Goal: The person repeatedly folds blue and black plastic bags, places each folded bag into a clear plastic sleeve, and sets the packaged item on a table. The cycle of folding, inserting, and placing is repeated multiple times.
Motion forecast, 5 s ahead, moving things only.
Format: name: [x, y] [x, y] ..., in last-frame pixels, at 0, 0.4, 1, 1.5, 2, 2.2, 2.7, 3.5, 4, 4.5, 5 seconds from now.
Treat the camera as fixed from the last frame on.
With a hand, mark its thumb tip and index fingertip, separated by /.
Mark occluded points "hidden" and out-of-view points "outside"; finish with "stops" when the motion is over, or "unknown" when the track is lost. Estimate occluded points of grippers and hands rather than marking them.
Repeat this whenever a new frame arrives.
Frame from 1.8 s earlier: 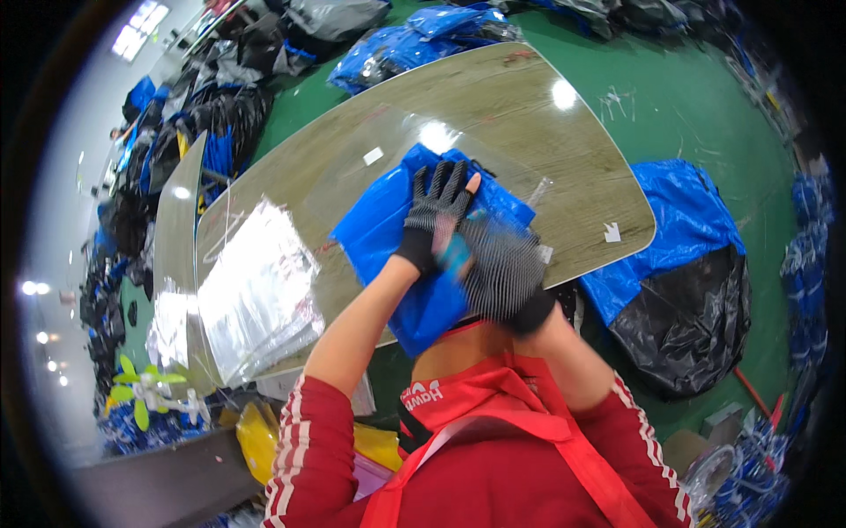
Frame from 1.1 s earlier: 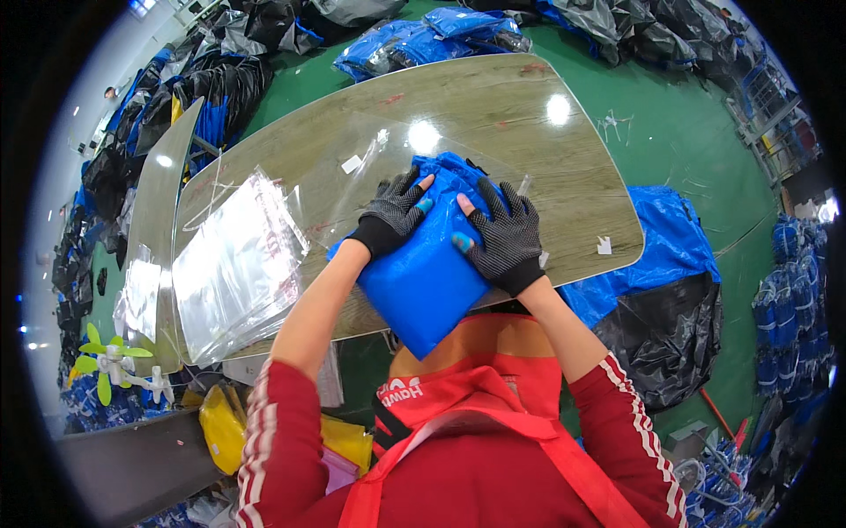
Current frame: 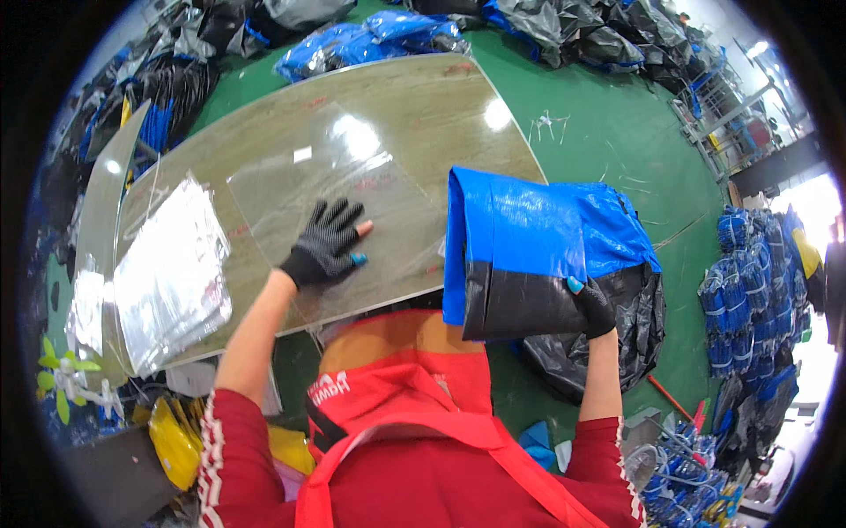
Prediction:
folded blue and black plastic bag: [516, 255] [481, 304] [371, 340] [380, 341] [371, 345] [369, 346] [376, 348] [381, 349] [386, 353] [387, 355] [401, 352]
clear plastic sleeve: [337, 205] [335, 210] [335, 197] [365, 192] [366, 205] [370, 205] [389, 221] [375, 225] [382, 267] [383, 265] [397, 275]
left hand: [365, 260]/[369, 225] [362, 264]/[360, 246] [333, 268]/[330, 263] [322, 287]/[318, 261] [303, 300]/[309, 288] [302, 306]/[306, 293] [309, 297]/[311, 285] [300, 306]/[305, 294] [335, 377]/[336, 362] [346, 376]/[335, 346] [314, 334]/[325, 324]
right hand: [569, 279]/[562, 265] [537, 325]/[536, 294] [449, 303]/[454, 291] [454, 267]/[449, 277] [454, 281]/[456, 275] [453, 292]/[453, 278] [457, 322]/[451, 311] [451, 309]/[447, 303] [447, 365]/[455, 343] [434, 349]/[440, 317] [447, 389]/[458, 355]

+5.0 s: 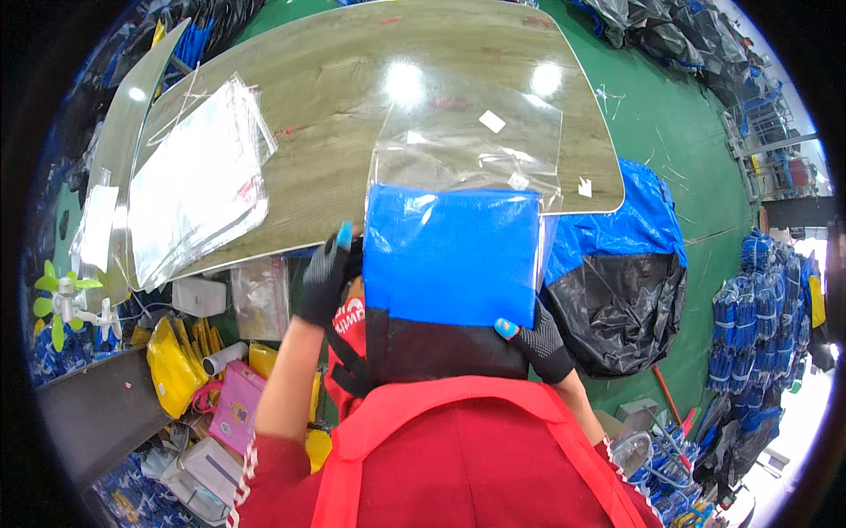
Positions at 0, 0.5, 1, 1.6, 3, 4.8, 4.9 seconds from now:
folded blue and black plastic bag: [449, 280] [429, 286] [430, 283] [432, 296] [420, 286] [454, 82] [483, 50]
clear plastic sleeve: [460, 198] [451, 213] [430, 206] [433, 224] [419, 249] [458, 63] [483, 24]
left hand: [360, 247]/[370, 239] [375, 303]/[368, 283] [371, 272]/[373, 262] [372, 300]/[377, 281] [339, 263]/[360, 258] [260, 23]/[293, 14] outside
right hand: [496, 325]/[506, 293] [475, 347]/[479, 329] [487, 267]/[483, 244] [494, 314]/[495, 292] [481, 298]/[476, 276] [599, 69]/[597, 47] [622, 37]/[616, 21]

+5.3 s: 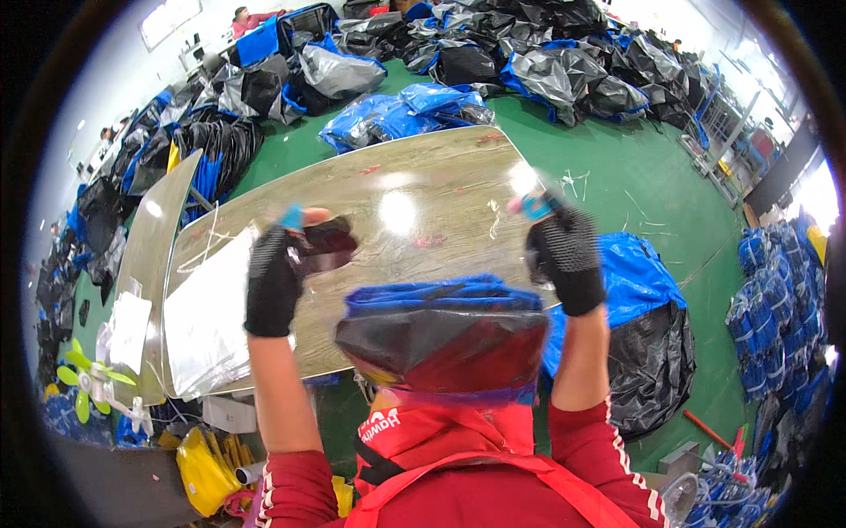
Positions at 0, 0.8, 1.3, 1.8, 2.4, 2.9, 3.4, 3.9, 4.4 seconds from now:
folded blue and black plastic bag: [443, 337] [422, 324] [419, 324] [422, 330] [418, 323] [441, 359] [364, 198] hidden hidden
clear plastic sleeve: [439, 310] [417, 292] [416, 293] [421, 299] [418, 320] [443, 356] [363, 196] hidden hidden
large blue and black plastic bag: [634, 330] [634, 330] [634, 330] [634, 330] [634, 330] [634, 330] [611, 328] [597, 245] [488, 292]
left hand: [285, 220]/[322, 217] [349, 224]/[358, 219] [346, 218]/[365, 224] [327, 223]/[347, 227] [329, 298]/[341, 292] [390, 303]/[387, 277] [302, 186]/[307, 189] [352, 175]/[382, 186] [263, 262]/[271, 251]
right hand: [533, 204]/[520, 212] [371, 213]/[370, 205] [391, 213]/[380, 201] [524, 104]/[530, 107] [495, 282]/[475, 271] [453, 325]/[455, 289] [526, 329]/[535, 320] [489, 374]/[467, 361] [455, 380]/[441, 359]

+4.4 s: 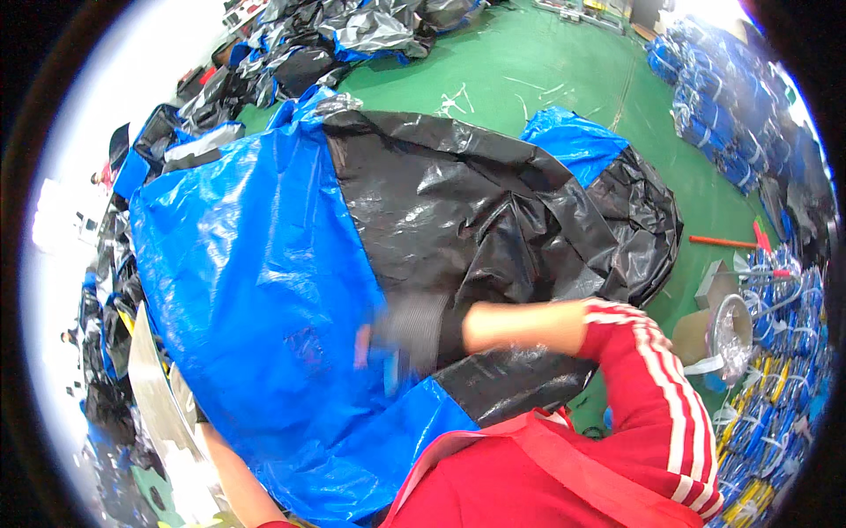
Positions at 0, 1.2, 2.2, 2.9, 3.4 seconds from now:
large blue and black plastic bag: [370, 277] [343, 297] [313, 359] [320, 344] [329, 359]
left hand: [222, 365]/[225, 351] [382, 293]/[356, 256] [295, 480]/[267, 476] [322, 525]/[323, 518] [314, 517]/[328, 493]
right hand: [413, 362]/[388, 352] [486, 168]/[491, 163] [379, 112]/[407, 96] [498, 150]/[485, 124] [488, 189]/[479, 166]

